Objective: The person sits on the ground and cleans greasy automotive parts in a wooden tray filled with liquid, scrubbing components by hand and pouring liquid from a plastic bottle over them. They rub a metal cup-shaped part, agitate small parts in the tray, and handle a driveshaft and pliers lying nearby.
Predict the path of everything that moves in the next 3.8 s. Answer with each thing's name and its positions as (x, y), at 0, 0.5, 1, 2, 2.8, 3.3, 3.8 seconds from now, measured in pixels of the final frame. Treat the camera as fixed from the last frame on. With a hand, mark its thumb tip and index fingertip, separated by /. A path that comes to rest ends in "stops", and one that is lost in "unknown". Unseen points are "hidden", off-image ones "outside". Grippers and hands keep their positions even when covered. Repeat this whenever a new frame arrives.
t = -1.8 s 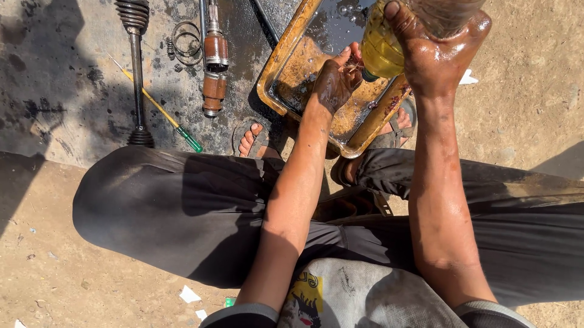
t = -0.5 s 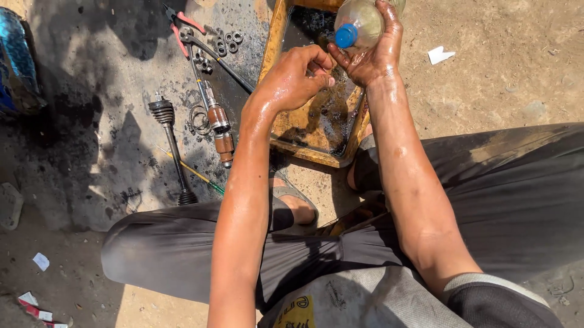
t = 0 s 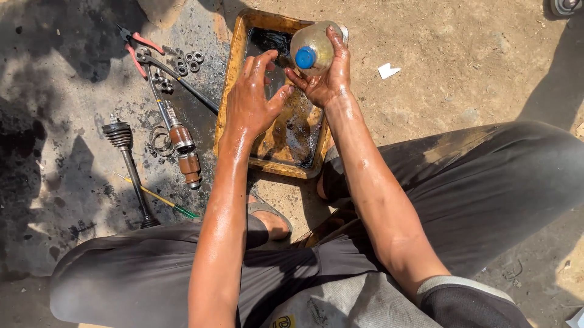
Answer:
plastic bottle with blue cap: (316, 47) (276, 42) (292, 76) (288, 73) (255, 80) (256, 85) (176, 85)
left hand: (288, 95)/(273, 59) (255, 49)/(249, 20) (271, 84)/(270, 57) (272, 73)/(254, 49) (237, 88)/(226, 63) (240, 69)/(218, 62) (141, 66)/(121, 68)
right hand: (332, 28)/(305, 38) (296, 62)/(307, 63) (265, 116)/(273, 70) (255, 115)/(263, 66) (237, 114)/(243, 56) (248, 120)/(251, 76) (274, 114)/(280, 96)

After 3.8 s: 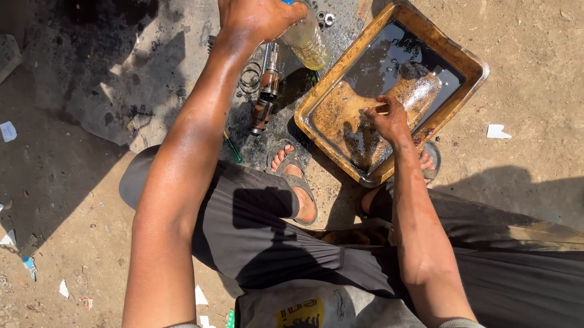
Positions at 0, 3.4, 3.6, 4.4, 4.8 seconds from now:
plastic bottle with blue cap: (305, 38) hidden (288, 61) stops
left hand: (297, 7)/outside (466, 69)/(462, 101) (366, 104)/(352, 96) (368, 88)/(366, 90) (366, 104)/(358, 122)

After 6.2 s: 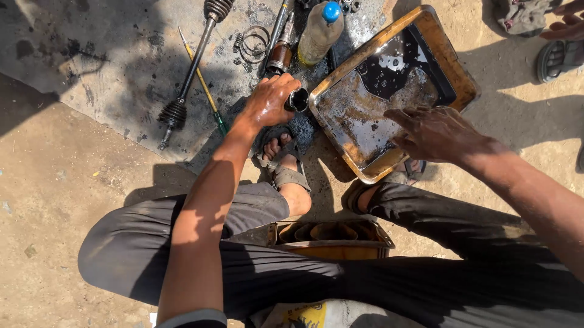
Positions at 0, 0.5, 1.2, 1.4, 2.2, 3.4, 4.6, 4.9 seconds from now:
rusty metal cup-shaped joint housing: (295, 98) (398, 119) (448, 111) (462, 112) (446, 164) (455, 171) (454, 162) (458, 159)
left hand: (295, 115)/(303, 83) (389, 130)/(408, 105) (431, 131)/(448, 125) (448, 142)/(478, 131) (413, 168)/(449, 140) (411, 176)/(469, 146) (415, 173)/(478, 138) (412, 168)/(479, 139)
right hand: (393, 141)/(384, 112) (429, 185)/(400, 132) (447, 273)/(425, 179) (448, 255)/(430, 176) (471, 227)/(436, 181) (524, 178)/(530, 145) (510, 170)/(520, 132) (510, 171)/(520, 132)

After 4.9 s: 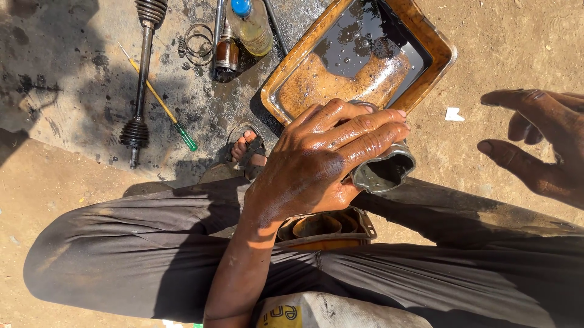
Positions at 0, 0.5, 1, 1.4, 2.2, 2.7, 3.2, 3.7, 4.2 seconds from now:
rusty metal cup-shaped joint housing: (381, 164) (381, 155) (380, 153) (342, 158) (336, 151) (349, 153) (351, 158) (351, 159) (352, 152)
left hand: (352, 170)/(406, 136) (379, 171)/(396, 118) (372, 159)/(394, 114) (342, 174)/(336, 130) (336, 167)/(333, 122) (343, 170)/(348, 125) (343, 175)/(351, 131) (347, 174)/(350, 131) (338, 152)/(350, 126)
right hand: (476, 151)/(486, 102) (479, 147)/(487, 100) (476, 149)/(484, 102) (399, 139)/(394, 112) (366, 55)/(378, 51) (344, 59)/(351, 48) (343, 57)/(349, 44) (347, 73)/(351, 55) (294, 0)/outside

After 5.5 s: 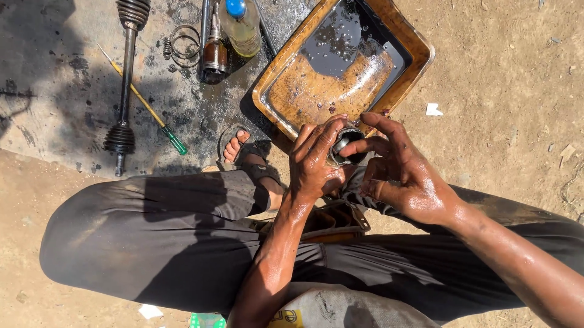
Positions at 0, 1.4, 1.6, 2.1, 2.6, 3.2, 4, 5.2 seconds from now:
rusty metal cup-shaped joint housing: (348, 146) (348, 147) (351, 148) (354, 152) (357, 155) (364, 164) (365, 170) (362, 170)
small steel roller ring: hidden hidden (361, 162) (342, 163) (344, 166) (348, 174) (354, 184) hidden
left hand: (352, 154)/(340, 118) (351, 150)/(337, 119) (349, 141)/(343, 115) (342, 141)/(345, 124) (354, 155)/(346, 133) (360, 154)/(357, 135) (362, 160)/(364, 141) (369, 173)/(362, 143)
right hand: (366, 190)/(364, 116) (346, 184)/(372, 119) (356, 169)/(389, 128) (349, 177)/(368, 129) (358, 165)/(373, 113) (381, 196)/(389, 128) (387, 210)/(403, 133) (374, 210)/(390, 135)

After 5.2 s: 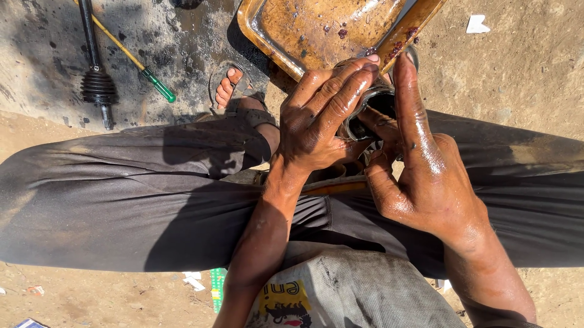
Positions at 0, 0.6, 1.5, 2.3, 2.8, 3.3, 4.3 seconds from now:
rusty metal cup-shaped joint housing: (372, 109) (361, 117) (362, 118) (364, 116) (363, 116) (359, 103) (354, 102)
left hand: (381, 113)/(371, 70) (377, 128)/(365, 84) (373, 112)/(364, 71) (366, 108)/(363, 73) (368, 112)/(363, 74) (368, 108)/(361, 72) (349, 100)/(354, 68)
right hand: (385, 161)/(412, 54) (512, 103)/(557, 47) (439, 123)/(483, 62) (430, 125)/(479, 57) (429, 125)/(476, 57) (466, 145)/(486, 88) (367, 157)/(403, 55)

